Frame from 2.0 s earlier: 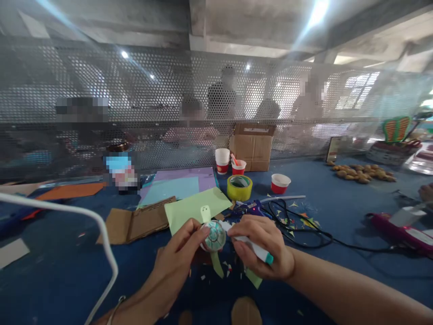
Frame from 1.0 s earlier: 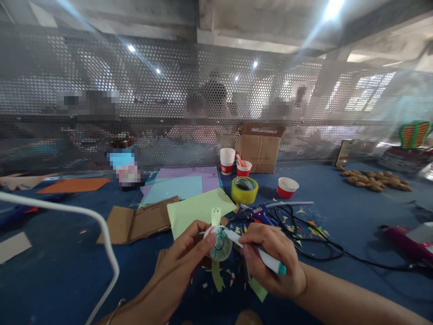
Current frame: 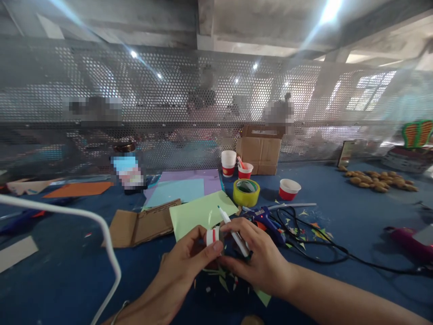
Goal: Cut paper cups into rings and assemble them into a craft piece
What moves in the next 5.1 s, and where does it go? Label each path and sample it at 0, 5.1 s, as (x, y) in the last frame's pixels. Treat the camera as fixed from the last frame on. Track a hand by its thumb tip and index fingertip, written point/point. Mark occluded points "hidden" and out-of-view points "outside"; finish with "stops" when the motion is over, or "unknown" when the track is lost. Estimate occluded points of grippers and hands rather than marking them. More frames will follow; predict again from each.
right hand: (220, 257)/(219, 235) (225, 249)/(218, 238)

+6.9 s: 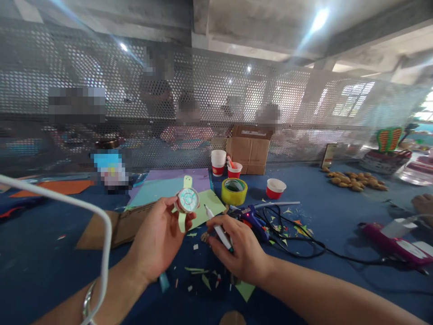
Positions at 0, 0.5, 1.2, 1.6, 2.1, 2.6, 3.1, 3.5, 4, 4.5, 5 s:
paper cup turtle craft: (187, 200) (189, 214) (194, 221) (195, 222) (195, 223) (200, 228) (201, 230) (203, 229) (207, 232) stops
white marker with teal end: (219, 229) (217, 235) (221, 236) (221, 236) (223, 238) (225, 243) (225, 247) (229, 246) (230, 252) (232, 250) (234, 250)
left hand: (182, 199)/(185, 196) (188, 211)/(193, 207) (205, 217)/(203, 211) (206, 218)/(203, 212) (206, 221)/(201, 217) (210, 232)/(206, 221) (211, 234)/(207, 225) (212, 229)/(206, 215) (211, 235)/(207, 221) (213, 236)/(205, 224) (215, 238)/(211, 224)
right hand: (212, 238)/(208, 229) (212, 242)/(204, 235) (215, 240)/(204, 235) (217, 240)/(204, 237) (218, 241)/(206, 239) (218, 246)/(206, 241) (219, 248)/(206, 244) (222, 245)/(209, 243) (222, 251)/(208, 252) (224, 247)/(211, 249) (227, 247)/(213, 250)

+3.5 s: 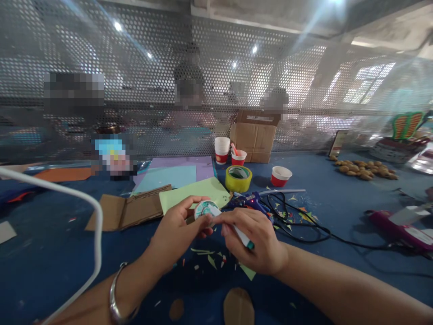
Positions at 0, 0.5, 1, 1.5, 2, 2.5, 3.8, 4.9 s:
paper cup turtle craft: (207, 214) (210, 216) (211, 215) (212, 217) (211, 218) (208, 219) (212, 224) (213, 226)
white marker with teal end: (233, 229) (234, 234) (237, 232) (239, 233) (240, 233) (239, 238) (241, 239) (242, 242)
left hand: (216, 213)/(210, 201) (215, 219)/(210, 206) (217, 220)/(209, 209) (218, 222)/(214, 209) (216, 222)/(208, 224) (213, 216)/(213, 219) (219, 229)/(215, 230) (223, 231)/(220, 232)
right hand: (226, 228)/(214, 226) (226, 233)/(213, 234) (228, 230)/(215, 232) (231, 230)/(217, 232) (231, 231)/(218, 232) (231, 234)/(217, 235) (233, 236)/(220, 239) (235, 238)/(222, 244)

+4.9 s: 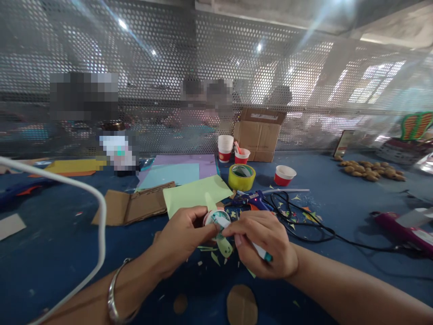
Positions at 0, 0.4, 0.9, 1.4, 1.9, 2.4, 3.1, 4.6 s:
white marker with teal end: (247, 238) (248, 235) (248, 235) (249, 234) (251, 233) (251, 237) (254, 239) (229, 211)
left hand: (227, 228)/(224, 228) (225, 222)/(217, 215) (223, 219)/(221, 214) (220, 212)/(218, 202) (218, 205)/(223, 202) (224, 207)/(228, 206) (224, 206)/(232, 213) (224, 213)/(221, 216)
right hand: (240, 235)/(226, 240) (241, 231)/(227, 235) (242, 231)/(227, 233) (241, 232)/(227, 233) (243, 230)/(229, 232) (244, 233)/(230, 236) (246, 233)/(232, 237) (217, 235)/(216, 205)

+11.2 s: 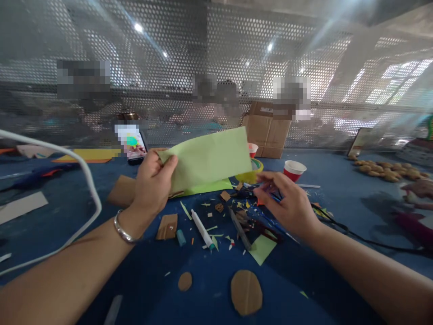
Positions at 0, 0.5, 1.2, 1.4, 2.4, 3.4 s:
large light green paper sheet: (206, 159) (225, 173) (207, 152) (190, 153) (192, 173) (192, 174)
small light green paper piece: (262, 248) (262, 248) (262, 248) (262, 248) (265, 247) (271, 252)
left hand: (176, 156)/(172, 153) (195, 162)/(192, 158) (197, 170)/(196, 167) (186, 171)/(186, 166) (180, 179)/(172, 166) (177, 178)/(169, 161)
right hand: (257, 189)/(256, 176) (262, 177)/(264, 182) (266, 179)/(262, 180) (253, 217)/(252, 220) (260, 251)/(257, 242) (270, 206)/(278, 204)

